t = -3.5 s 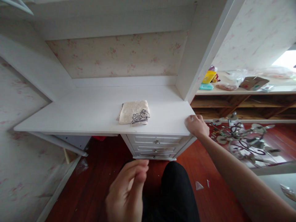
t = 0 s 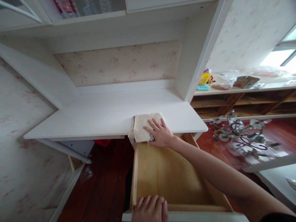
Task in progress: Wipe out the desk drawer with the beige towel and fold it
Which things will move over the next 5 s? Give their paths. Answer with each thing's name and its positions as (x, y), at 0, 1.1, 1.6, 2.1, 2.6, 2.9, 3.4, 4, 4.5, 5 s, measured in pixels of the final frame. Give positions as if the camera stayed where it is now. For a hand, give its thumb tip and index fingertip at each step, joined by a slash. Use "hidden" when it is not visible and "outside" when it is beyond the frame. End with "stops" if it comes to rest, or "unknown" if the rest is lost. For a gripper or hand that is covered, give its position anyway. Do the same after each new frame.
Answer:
beige patterned towel: (147, 127) (151, 148) (162, 147) (175, 150) (180, 175) (159, 172) (149, 155) (168, 147) (177, 158) (174, 172)
right hand: (149, 142)/(144, 127) (150, 156)/(145, 150) (163, 155)/(154, 149) (181, 161)/(172, 151) (194, 192)/(179, 181) (170, 194)/(161, 183) (146, 165)/(144, 157) (169, 155)/(163, 146) (185, 166)/(176, 161) (185, 188)/(173, 179)

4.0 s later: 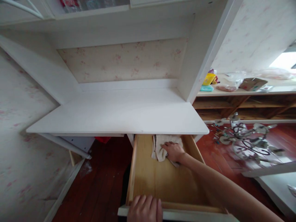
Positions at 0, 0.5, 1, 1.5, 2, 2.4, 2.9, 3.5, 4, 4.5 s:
beige patterned towel: (166, 148) (175, 159) (172, 174) (148, 172) (143, 178) (142, 176) (141, 174) (139, 149) (147, 140) (177, 139)
left hand: (156, 198)/(156, 206) (157, 200)/(157, 208) (156, 200)/(157, 208) (155, 200)/(156, 210) (140, 201)/(142, 211) (141, 202)/(144, 209) (142, 204)/(143, 211) (141, 201)/(142, 211) unknown
right hand: (168, 155)/(162, 147) (182, 167)/(174, 162) (181, 189)/(170, 180) (152, 188)/(146, 177) (142, 173)/(140, 170) unknown

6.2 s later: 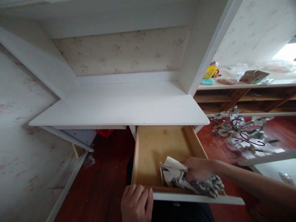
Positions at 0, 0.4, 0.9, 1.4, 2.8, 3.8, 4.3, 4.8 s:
beige patterned towel: (186, 178) (144, 181) (163, 146) (163, 143) (139, 145) (138, 178) (186, 184) (199, 176)
left hand: (149, 190)/(150, 196) (138, 191)/(141, 195) (131, 181)/(133, 169) (131, 185)/(137, 177) (132, 187)/(139, 188) (118, 188)/(114, 183) (138, 175)/(137, 170) (142, 176)/(145, 177)
right hand: (190, 180)/(186, 180) (144, 188)/(145, 184) (164, 142)/(161, 142) (169, 134)/(165, 139) (136, 151)/(128, 145) (144, 198)/(133, 198) (196, 196)/(186, 200) (219, 182)/(191, 171)

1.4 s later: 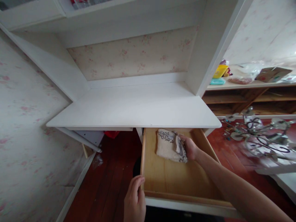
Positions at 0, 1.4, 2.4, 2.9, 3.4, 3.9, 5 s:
beige patterned towel: (171, 146) (146, 147) (146, 181) (197, 191) (211, 183) (222, 180) (198, 139)
left hand: (139, 188)/(145, 179) (140, 190)/(147, 192) (127, 190)/(123, 185) (146, 178)/(145, 173) (150, 180)/(153, 181) (152, 181)/(153, 185) (149, 179)/(150, 175)
right hand: (177, 137)/(173, 142) (143, 154)/(135, 147) (152, 202)/(142, 201) (208, 205)/(197, 208) (235, 191)/(202, 177) (228, 194)/(202, 181) (193, 139)/(189, 140)

